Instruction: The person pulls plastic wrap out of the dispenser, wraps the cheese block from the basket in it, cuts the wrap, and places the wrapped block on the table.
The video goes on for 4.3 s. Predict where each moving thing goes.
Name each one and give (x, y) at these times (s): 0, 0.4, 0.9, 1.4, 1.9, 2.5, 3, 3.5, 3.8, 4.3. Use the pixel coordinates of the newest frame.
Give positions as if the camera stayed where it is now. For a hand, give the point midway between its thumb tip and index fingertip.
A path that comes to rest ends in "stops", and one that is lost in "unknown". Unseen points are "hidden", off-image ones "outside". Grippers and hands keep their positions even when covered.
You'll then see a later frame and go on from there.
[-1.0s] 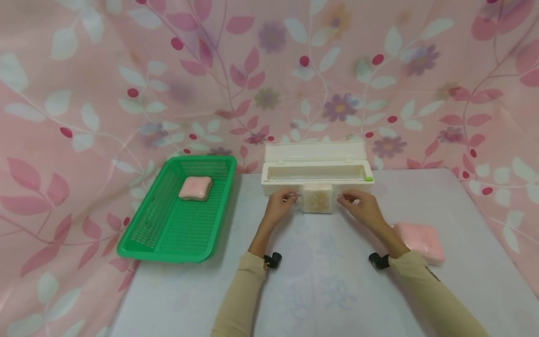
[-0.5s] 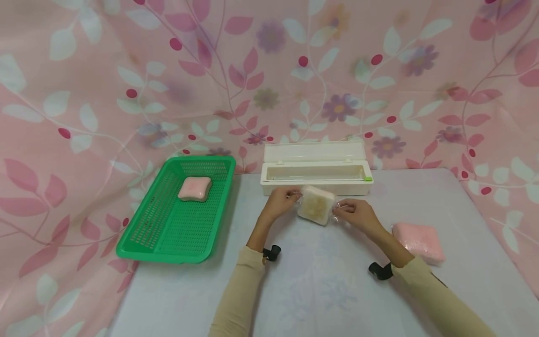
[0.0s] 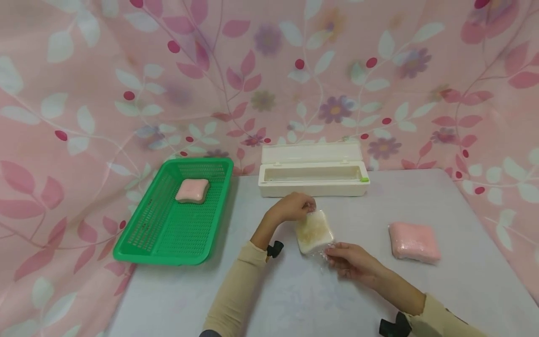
white cheese block in plastic wrap: (314, 231) (314, 245) stops
left hand: (311, 211) (320, 223) (324, 218) (305, 229) (309, 281) (305, 265) (299, 253) (305, 260) (306, 263) (300, 267)
right hand: (326, 253) (319, 274) (318, 286) (331, 295) (330, 275) (331, 267) (324, 257) (319, 257) (317, 263) (323, 266)

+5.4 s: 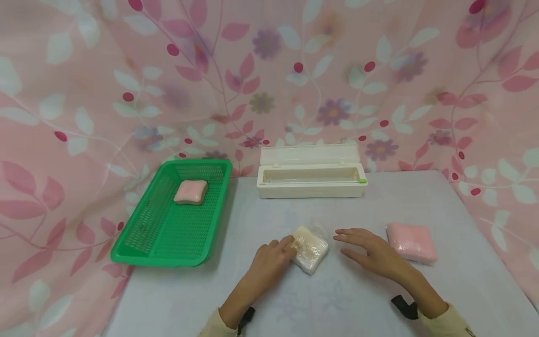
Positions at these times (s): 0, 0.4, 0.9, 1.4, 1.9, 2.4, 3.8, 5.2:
left hand: (291, 258) (304, 267) (288, 250) (301, 266) (295, 255) (294, 269) (292, 247) (293, 256)
right hand: (337, 247) (346, 236) (348, 237) (348, 240) (349, 243) (332, 263) (317, 246) (314, 261)

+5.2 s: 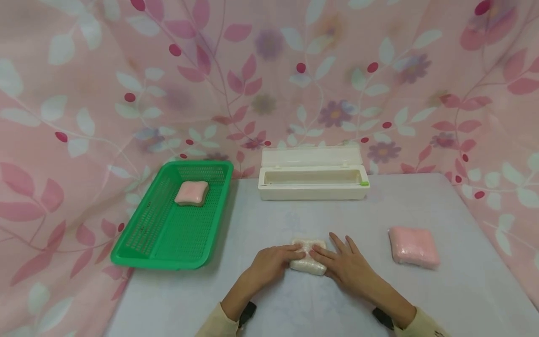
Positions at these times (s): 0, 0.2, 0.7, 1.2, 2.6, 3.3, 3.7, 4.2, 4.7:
white cheese block in plastic wrap: (309, 256) (309, 256) (313, 254) (314, 251) (370, 214) (402, 211) (396, 210) stops
left hand: (295, 258) (298, 257) (297, 242) (304, 250) (289, 252) (282, 247) (279, 209) (274, 179) (272, 183)
right hand: (316, 264) (318, 262) (325, 243) (319, 250) (376, 221) (406, 215) (370, 181) (350, 180) (357, 183)

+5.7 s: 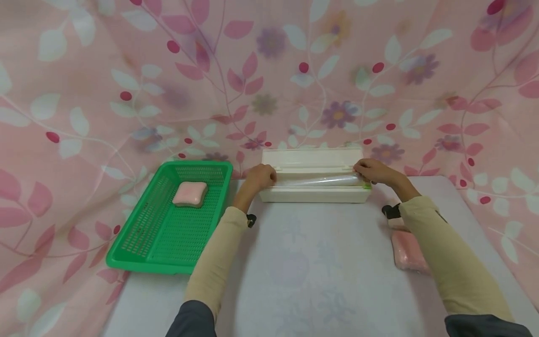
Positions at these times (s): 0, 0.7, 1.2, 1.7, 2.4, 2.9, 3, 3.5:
clear plastic wrap sheet: (315, 179) (315, 177) (313, 174) (313, 172) (315, 168) (316, 163) (316, 161) (316, 154)
left hand: (271, 182) (275, 179) (270, 169) (268, 167) (269, 162) (271, 154) (270, 152) (264, 139)
right hand: (354, 171) (354, 168) (353, 169) (353, 171) (360, 161) (360, 152) (360, 150) (371, 135)

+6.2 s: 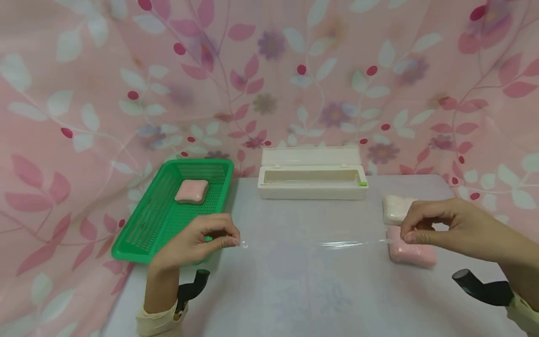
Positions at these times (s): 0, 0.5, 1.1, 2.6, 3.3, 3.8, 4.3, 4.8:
clear plastic wrap sheet: (313, 215) (316, 240) (313, 249) stops
left hand: (233, 246) (256, 295) (262, 309) (186, 180) (192, 184) (185, 191) (183, 188) (178, 191)
right hand: (408, 239) (390, 300) (370, 319) stops

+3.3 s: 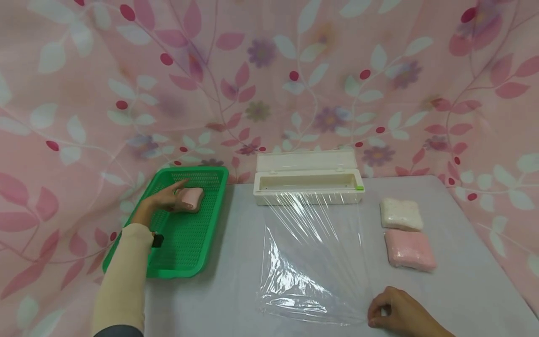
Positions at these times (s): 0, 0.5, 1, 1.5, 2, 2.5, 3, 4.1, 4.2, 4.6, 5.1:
pink cheese block: (189, 199) (188, 199) (187, 196) (181, 198) (205, 202) (239, 217) (276, 230) (316, 256) stops
left hand: (186, 192) (179, 199) (177, 196) (172, 200) (198, 206) (232, 221) (269, 234) (306, 262) (305, 261) (280, 304) (264, 306)

